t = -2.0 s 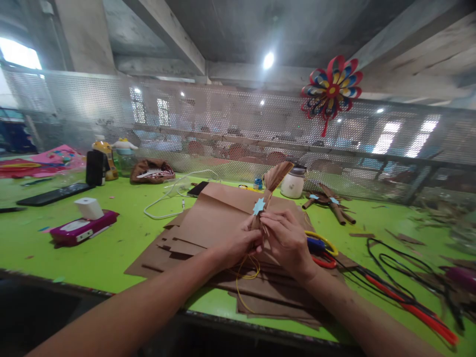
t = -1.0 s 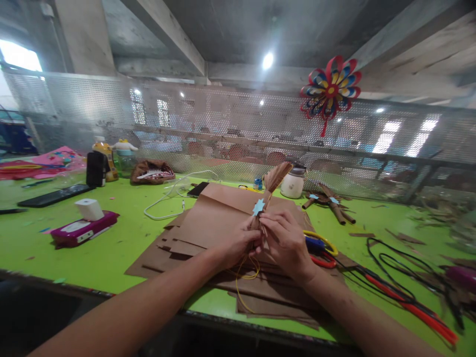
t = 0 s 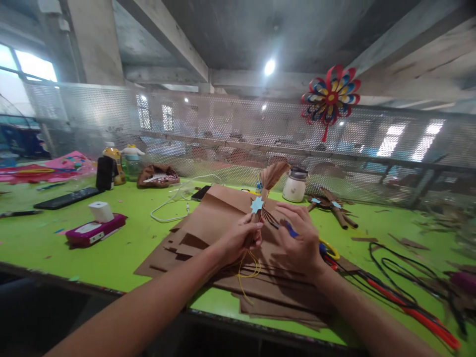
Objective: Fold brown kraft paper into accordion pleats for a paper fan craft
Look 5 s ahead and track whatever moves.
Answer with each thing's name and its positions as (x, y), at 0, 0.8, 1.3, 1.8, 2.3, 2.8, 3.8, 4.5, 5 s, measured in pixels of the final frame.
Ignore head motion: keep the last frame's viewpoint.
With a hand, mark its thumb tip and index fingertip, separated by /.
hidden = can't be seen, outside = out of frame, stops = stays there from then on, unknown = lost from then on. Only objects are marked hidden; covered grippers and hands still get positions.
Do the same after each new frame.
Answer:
pleated brown paper fan ornament with blue star: (257, 204) (259, 203) (252, 199) (250, 203) (241, 194) (244, 197) (237, 196) (229, 193) (233, 192)
left hand: (262, 226)/(263, 224) (263, 222)/(259, 217) (258, 217)/(257, 212) (257, 213)/(261, 217) (249, 204)/(252, 206) (252, 207)/(254, 208) (244, 202)/(245, 206) (237, 199)/(239, 203) (240, 197)/(241, 201)
right hand: (283, 223)/(276, 210) (274, 219)/(270, 216) (267, 225)/(263, 232) (251, 240)/(253, 249) (264, 228)/(263, 221) (254, 237)/(252, 246) (249, 250)/(250, 265) (245, 265)/(251, 279) (247, 257)/(253, 275)

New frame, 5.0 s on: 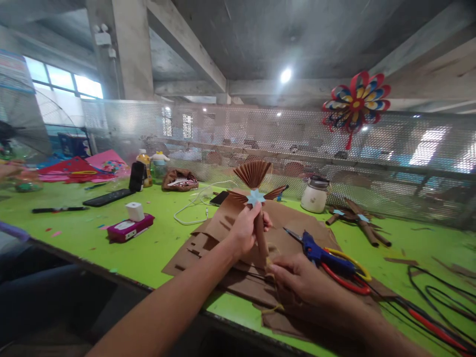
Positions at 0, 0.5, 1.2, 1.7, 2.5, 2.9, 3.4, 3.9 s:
pleated brown paper fan ornament with blue star: (256, 197) (271, 200) (268, 208) (269, 206) (284, 199) (255, 184) (262, 178) (318, 199)
left hand: (263, 203)/(264, 207) (272, 210)/(277, 218) (266, 205)/(276, 217) (275, 212)/(279, 216) (289, 233)/(290, 237) (261, 212)/(263, 214) (261, 205)/(259, 209) (301, 240)/(296, 241)
right hand: (270, 264)/(276, 284) (272, 253)/(269, 256) (267, 261)/(271, 271) (267, 260)/(266, 265) (276, 247)/(273, 250) (281, 242)/(283, 254) (277, 260)/(276, 266) (287, 225)/(284, 231)

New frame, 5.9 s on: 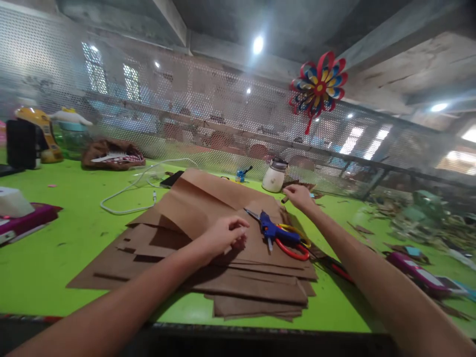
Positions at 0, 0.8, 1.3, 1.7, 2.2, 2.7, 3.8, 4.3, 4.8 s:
short kraft paper sheet: (197, 209) (197, 209) (197, 209) (197, 209) (197, 209) (197, 209) (197, 209) (199, 228) (216, 204)
short kraft paper sheet: hidden hidden hidden hidden hidden hidden (167, 250) (169, 251) (195, 257)
left hand: (247, 231)/(248, 228) (224, 227)/(222, 228) unknown
right hand: (286, 192)/(285, 194) (277, 229)/(279, 230) (260, 238)/(254, 232) (218, 264)/(216, 234) (221, 254)/(221, 230) (226, 248)/(223, 230) (236, 254)/(223, 219) (222, 248)/(219, 230) (247, 221)/(244, 224)

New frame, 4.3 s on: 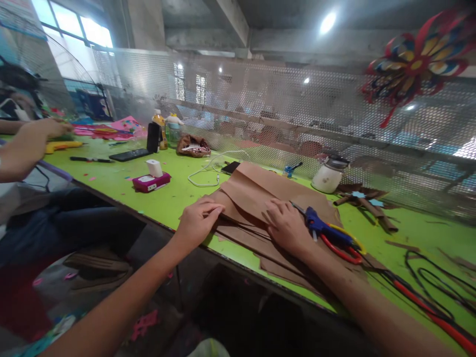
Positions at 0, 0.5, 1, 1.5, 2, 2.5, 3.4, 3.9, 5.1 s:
short kraft paper sheet: (252, 200) (267, 184) (266, 186) (264, 189) (255, 198) (247, 206) (247, 206) (247, 206) (252, 201)
short kraft paper sheet: (232, 209) (248, 220) (251, 222) (248, 210) (244, 217) hidden hidden hidden hidden
left hand: (221, 209)/(224, 210) (218, 212)/(220, 214) (224, 202)/(221, 208) (231, 188)/(226, 193) (230, 198)/(230, 202) (191, 194)/(190, 195) (191, 211)/(195, 211) (192, 216)/(194, 214) (192, 212)/(195, 209)
right hand: (268, 220)/(266, 206) (293, 204)/(290, 206) (291, 205)/(287, 207) (288, 207)/(284, 209) (281, 213)/(277, 217) (263, 238)/(258, 226) (262, 243)/(258, 223) (268, 238)/(259, 224) (270, 229)/(264, 218)

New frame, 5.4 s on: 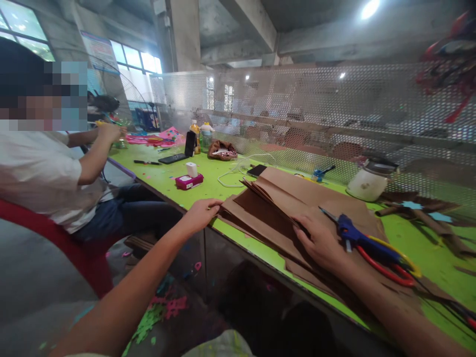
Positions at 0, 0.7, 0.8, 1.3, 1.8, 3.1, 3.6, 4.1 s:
long kraft paper strip: hidden hidden hidden (249, 215) (248, 212) hidden (218, 113) (264, 214)
stack of kraft paper sheets: (302, 228) (302, 227) (302, 227) (305, 227) (306, 226) (321, 231) stops
left hand: (221, 208)/(226, 205) (228, 202)/(231, 192) (228, 201)/(226, 190) (228, 206)/(231, 191) (233, 204)/(237, 191) unknown
right hand: (296, 228)/(289, 219) (296, 229)/(287, 219) (296, 229)/(288, 219) (290, 234)/(283, 220) (267, 235)/(265, 218) (266, 232)/(266, 230) (330, 166)/(313, 165) (278, 246)/(250, 228)

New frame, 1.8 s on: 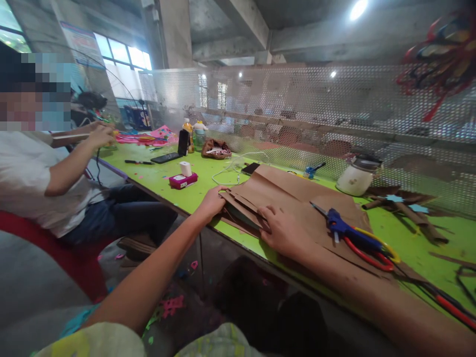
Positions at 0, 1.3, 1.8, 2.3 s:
long kraft paper strip: (242, 210) hidden (210, 114) (255, 210)
stack of kraft paper sheets: (296, 220) (308, 224) stops
right hand: (261, 231)/(258, 215) (260, 228)/(260, 226) (317, 164)/(302, 163) (268, 237)/(243, 223)

